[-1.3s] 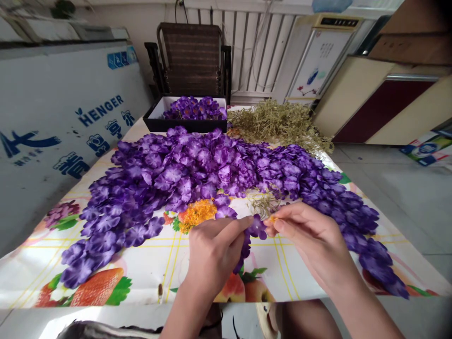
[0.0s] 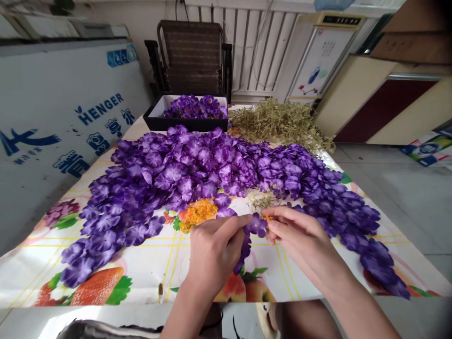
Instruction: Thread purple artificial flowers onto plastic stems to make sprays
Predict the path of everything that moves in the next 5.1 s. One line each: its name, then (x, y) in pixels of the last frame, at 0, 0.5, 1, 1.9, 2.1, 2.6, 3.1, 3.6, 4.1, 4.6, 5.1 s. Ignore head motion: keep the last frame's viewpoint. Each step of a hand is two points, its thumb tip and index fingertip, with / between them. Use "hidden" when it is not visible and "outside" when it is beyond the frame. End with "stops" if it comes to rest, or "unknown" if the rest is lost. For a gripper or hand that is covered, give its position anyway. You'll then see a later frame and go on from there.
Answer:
purple flower spray: (243, 250) (243, 251) (243, 250) (241, 257) (242, 257) (239, 256) (202, 227) (207, 229) (217, 252) (227, 265) (225, 249)
small orange stamen: (267, 218) (272, 214) (268, 215) (258, 226) (256, 227) hidden hidden hidden hidden hidden hidden
purple fabric flower: (258, 225) (258, 225) (257, 225) (252, 232) (251, 234) (251, 231) (221, 212) (221, 207) (261, 204) (264, 209) (262, 210)
left hand: (237, 223)/(251, 223) (237, 223)/(251, 223) (236, 224)/(248, 223) (237, 225)/(250, 224) (240, 227)/(252, 225) (239, 223)/(244, 219) (189, 200)/(190, 203) (195, 202)/(197, 206) (216, 210)/(219, 209) (228, 215)/(222, 239) (219, 215)/(217, 234)
right hand: (268, 220)/(263, 215) (272, 214)/(272, 212) (270, 214)/(273, 212) (258, 227)/(261, 227) (255, 228)/(257, 230) (249, 227)/(249, 228) (226, 216)/(218, 216) (215, 216)/(214, 209) (253, 193)/(254, 201) (260, 211)/(260, 210) (257, 204)/(259, 209)

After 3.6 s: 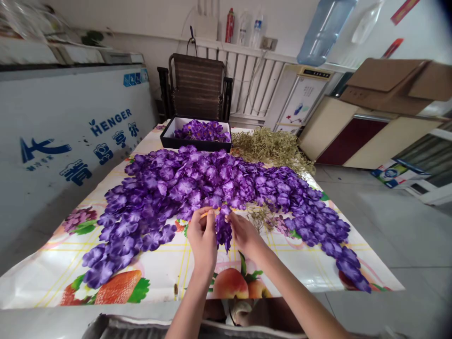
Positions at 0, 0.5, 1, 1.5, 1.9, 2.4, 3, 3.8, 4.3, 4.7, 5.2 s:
purple flower spray: (223, 232) (231, 250) (241, 258) (236, 249) (238, 247) (245, 254) (245, 254) (248, 236) (252, 226) (250, 230) (240, 223)
purple fabric flower: (228, 217) (264, 213) (267, 216) (265, 217) (273, 213) (255, 225) (249, 222) (272, 231) (263, 238) (261, 241) (263, 249)
purple fabric flower: hidden hidden (242, 223) (235, 220) (236, 216) (247, 224) (248, 226) (270, 235) (262, 244) (259, 247) (263, 254)
left hand: (214, 210)/(214, 213) (231, 216)/(231, 216) (240, 221)/(236, 240) (230, 222)/(229, 237) (229, 216)/(228, 231) (245, 223)/(237, 241) (244, 223)/(245, 234) (243, 231)/(250, 235) (246, 238)/(253, 238) (245, 241)/(255, 239) (243, 249)/(257, 250)
right hand: (223, 224)/(222, 218) (258, 205)/(258, 211) (264, 218)/(264, 217) (261, 213)/(262, 217) (269, 207)/(271, 211) (251, 223)/(252, 225) (251, 224)/(252, 226) (268, 228)/(274, 229) (264, 230)/(261, 237) (264, 233)/(259, 241) (260, 238)/(260, 248)

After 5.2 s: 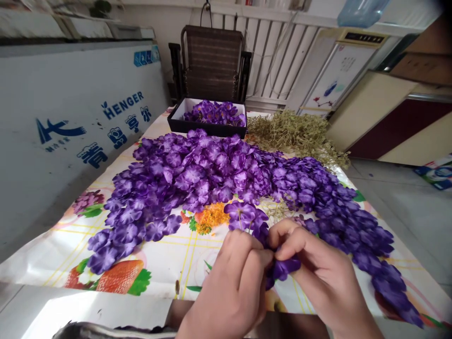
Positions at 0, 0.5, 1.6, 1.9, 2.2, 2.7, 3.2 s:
purple flower spray: (252, 226) (258, 236) (255, 246) (264, 247) (265, 243) (259, 231) (262, 212)
purple fabric flower: (284, 267) (278, 243) hidden hidden hidden hidden hidden
purple fabric flower: (282, 270) (273, 250) hidden hidden hidden hidden hidden
left hand: (255, 261)/(275, 266) (250, 251)/(267, 234) (247, 225)/(252, 232) (252, 225)/(254, 239) (263, 233)/(258, 239) (254, 228)/(254, 227) (257, 226)/(254, 229)
right hand: (279, 251)/(280, 267) (277, 238)/(279, 242) (267, 233)/(268, 236) (264, 235)/(264, 235) (271, 231)/(267, 229) (272, 237)/(270, 226) (261, 226)/(262, 226)

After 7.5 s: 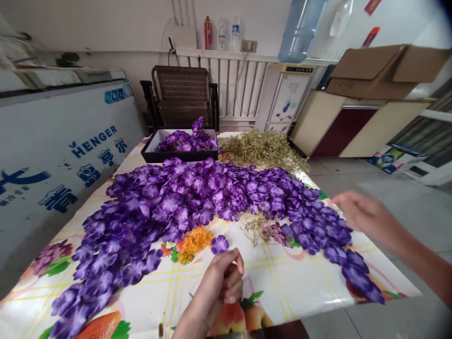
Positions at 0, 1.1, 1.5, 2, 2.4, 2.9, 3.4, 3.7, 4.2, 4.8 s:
green branched plastic stem: hidden hidden (264, 227) (275, 226) (289, 223) (294, 213) (284, 224) (278, 234) (257, 228) (268, 227)
green branched plastic stem: (255, 228) (255, 228) (251, 225) (258, 226) (259, 225) (245, 230) stops
left hand: (242, 249)/(239, 271) (227, 224)/(233, 241) (255, 229)/(242, 215) (255, 227)/(251, 229) (253, 225)/(250, 228) (232, 218)/(230, 221) (262, 236)/(266, 227) (257, 232)/(262, 230) (244, 229)/(245, 251) (258, 247)/(264, 270)
right hand: (332, 194)/(329, 204) (262, 223)/(263, 216) (276, 226)/(282, 239) (289, 221)/(296, 231) (300, 215)/(310, 228) (310, 219)/(319, 231) (304, 224)/(313, 240) (300, 237)/(310, 255) (251, 267)/(254, 281) (256, 239)/(255, 247)

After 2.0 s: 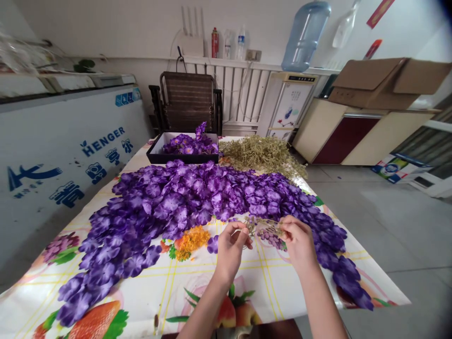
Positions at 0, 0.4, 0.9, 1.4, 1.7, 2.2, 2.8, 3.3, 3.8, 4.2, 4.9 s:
green branched plastic stem: (268, 228) (282, 226) (287, 217) (276, 226) (269, 234) (250, 228) (258, 227) (264, 232) (262, 228) (269, 229) (262, 225)
green branched plastic stem: (252, 228) (254, 226) (239, 230) stops
left hand: (249, 228)/(246, 230) (248, 226)/(245, 229) (228, 219)/(226, 221) (256, 237)/(260, 229) (249, 232)/(254, 231) (238, 229)/(238, 249) (249, 245)/(253, 266) (261, 272)/(268, 299) (264, 272)/(275, 286) (251, 254)/(262, 256) (239, 313)/(237, 318)
right hand: (281, 224)/(288, 234) (293, 219)/(302, 232) (302, 223)/(310, 235) (294, 227)/(301, 242) (288, 238)/(295, 255) (242, 263)/(244, 277) (246, 238)/(246, 245) (259, 249)/(259, 256) (261, 240)/(265, 257) (261, 232)/(273, 259) (257, 229)/(256, 250)

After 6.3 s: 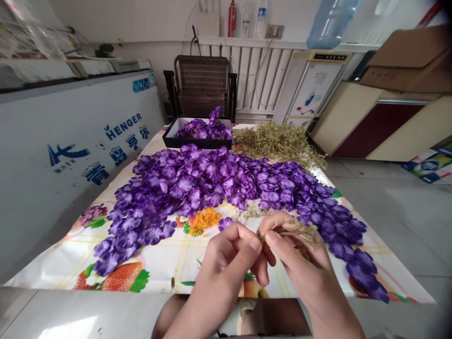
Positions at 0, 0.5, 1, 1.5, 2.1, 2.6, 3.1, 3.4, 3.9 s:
green branched plastic stem: (294, 234) (306, 251) (297, 273) (303, 259) (299, 250) (295, 240) (291, 237) (286, 247) (283, 228)
left hand: (263, 237)/(262, 257) (263, 237)/(267, 240) (260, 240)/(263, 242) (256, 246)/(263, 247) (253, 248)/(262, 249) (253, 246)/(262, 251) (253, 241)/(261, 243) (250, 235)/(255, 246) (252, 234)/(258, 245)
right hand: (266, 228)/(265, 244) (268, 236)/(267, 244) (268, 242)/(263, 240) (271, 242)/(265, 246) (268, 236)/(262, 244) (265, 233)/(261, 246) (264, 231)/(258, 242) (258, 233)/(253, 239) (261, 224)/(259, 240)

